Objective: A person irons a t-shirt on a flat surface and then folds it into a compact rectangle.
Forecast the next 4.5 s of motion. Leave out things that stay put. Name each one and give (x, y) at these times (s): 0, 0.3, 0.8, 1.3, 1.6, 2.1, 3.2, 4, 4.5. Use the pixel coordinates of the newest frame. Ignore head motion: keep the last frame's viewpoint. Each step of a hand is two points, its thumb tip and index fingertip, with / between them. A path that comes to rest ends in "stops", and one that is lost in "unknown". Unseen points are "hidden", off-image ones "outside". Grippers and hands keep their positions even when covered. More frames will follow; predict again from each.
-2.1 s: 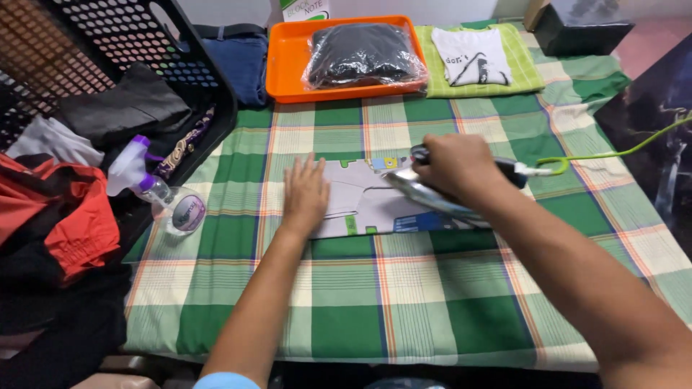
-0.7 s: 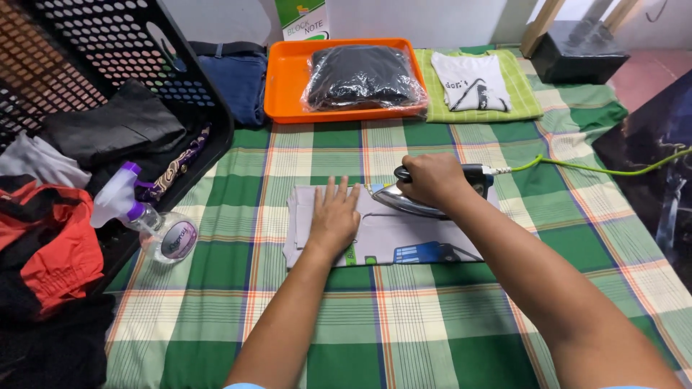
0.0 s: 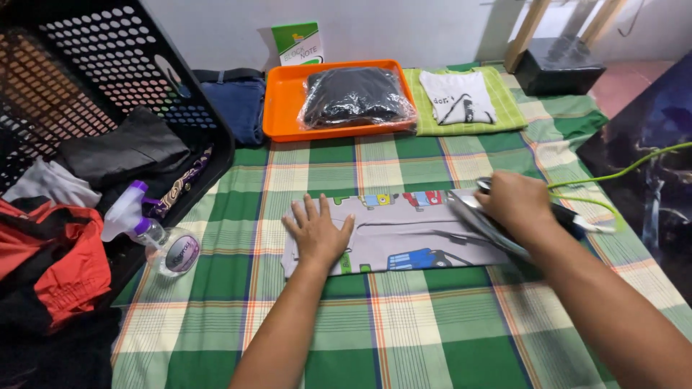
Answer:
black and silver iron with green cord: (510, 225) (588, 266) (620, 288) (609, 281) stops
left hand: (353, 217)/(322, 199) (354, 217)/(322, 196) (374, 244)/(373, 234) (341, 338)/(322, 306) (342, 338)/(324, 306) (308, 332)/(326, 336) (342, 210)/(336, 195) (349, 214)/(324, 196) (346, 217)/(344, 198)
right hand: (477, 196)/(498, 193) (553, 225)/(576, 234) (550, 242)/(580, 237) (467, 318)/(477, 290) (470, 319)/(479, 293) (467, 296)/(482, 310) (454, 237)/(463, 220) (425, 220)/(431, 196) (424, 216)/(431, 192)

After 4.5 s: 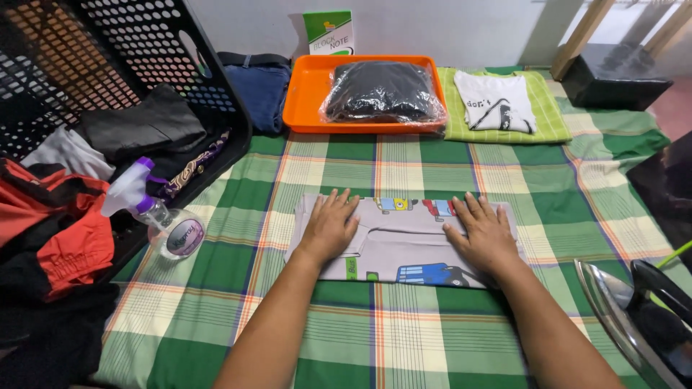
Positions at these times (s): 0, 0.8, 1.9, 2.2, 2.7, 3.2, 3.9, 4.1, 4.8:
left hand: (359, 219)/(359, 198) (359, 217)/(350, 195) (359, 216)/(331, 193) (358, 217)/(333, 194) outside unknown
right hand: (444, 227)/(454, 203) (449, 223)/(461, 196) (452, 217)/(471, 197) (486, 205)/(498, 189) (504, 337)/(513, 303) (506, 352)/(516, 317) (498, 269)/(520, 264) (501, 270)/(523, 260) (503, 271)/(518, 272)

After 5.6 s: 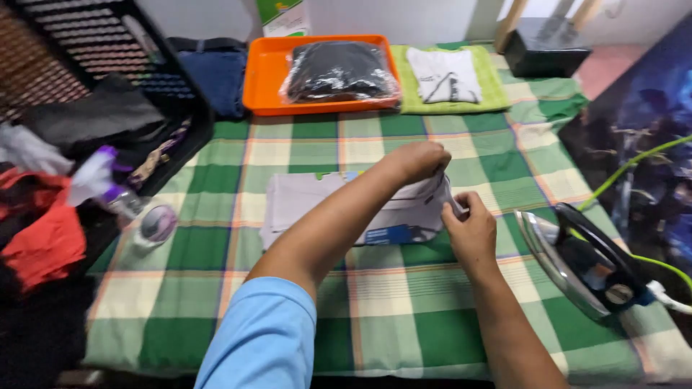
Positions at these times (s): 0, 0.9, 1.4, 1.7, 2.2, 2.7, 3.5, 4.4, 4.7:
gray t-shirt with cartoon bus print: (359, 209) (321, 208) (322, 208) (320, 210) (320, 210) (320, 210) (315, 209) (375, 134) (380, 211)
left hand: (437, 167)/(437, 171) (272, 198)/(284, 189) (269, 197)/(281, 193) (289, 186)/(300, 173) (318, 200)/(291, 179) (321, 201)/(292, 183) (338, 252)/(322, 215) (324, 135)/(333, 122) (346, 242)/(357, 232)
right hand: (442, 208)/(452, 202) (280, 236)/(277, 235) (271, 242)/(267, 237) (320, 189)/(327, 174) (317, 202)/(341, 175) (360, 222)/(379, 197) (352, 227)/(358, 208) (415, 145)/(421, 123) (442, 227)/(429, 219)

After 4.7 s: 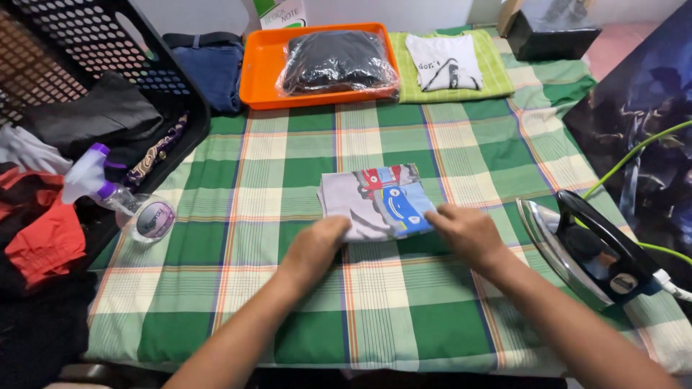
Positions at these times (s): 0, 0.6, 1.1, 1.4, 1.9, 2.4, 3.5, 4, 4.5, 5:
black and silver iron with green cord: (587, 252) (587, 252) (587, 252) (587, 252) (587, 252) (584, 247) (386, 187) (416, 190) (417, 191) (400, 195)
gray t-shirt with cartoon bus print: (375, 203) (377, 222) stops
left hand: (340, 236)/(350, 225) (364, 253)/(347, 251) (380, 209)/(352, 186) (382, 209)/(352, 185) (385, 217)/(351, 187) (371, 231)/(341, 197) (382, 281)/(354, 239) (337, 210)/(337, 191) (334, 215)/(331, 188) (314, 197)/(328, 183)
right hand: (438, 219)/(425, 211) (427, 233)/(436, 226) (388, 212)/(407, 184) (386, 223)/(397, 190) (387, 225)/(411, 196) (544, 205)/(579, 211) (342, 174)/(354, 163) (376, 183)/(388, 167) (375, 180)/(392, 166) (358, 187)/(374, 173)

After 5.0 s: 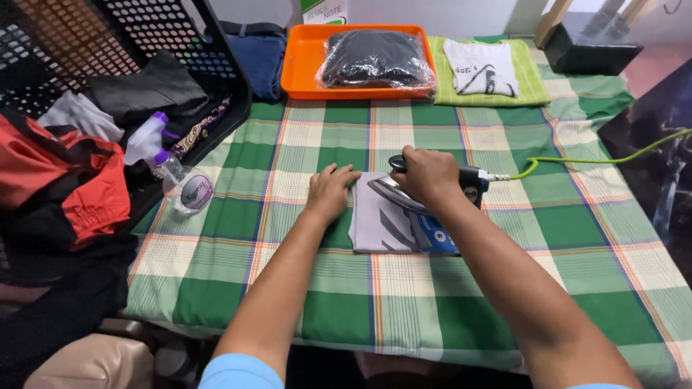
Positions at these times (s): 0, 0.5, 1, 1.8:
black and silver iron with green cord: (429, 189) (417, 196) (420, 223) (460, 233)
left hand: (344, 184)/(359, 172) (339, 185)/(359, 174) (339, 185)/(358, 174) (375, 204)/(367, 181)
right hand: (393, 175)/(410, 163) (385, 185)/(397, 170) (387, 216)/(399, 198) (426, 225)/(438, 210)

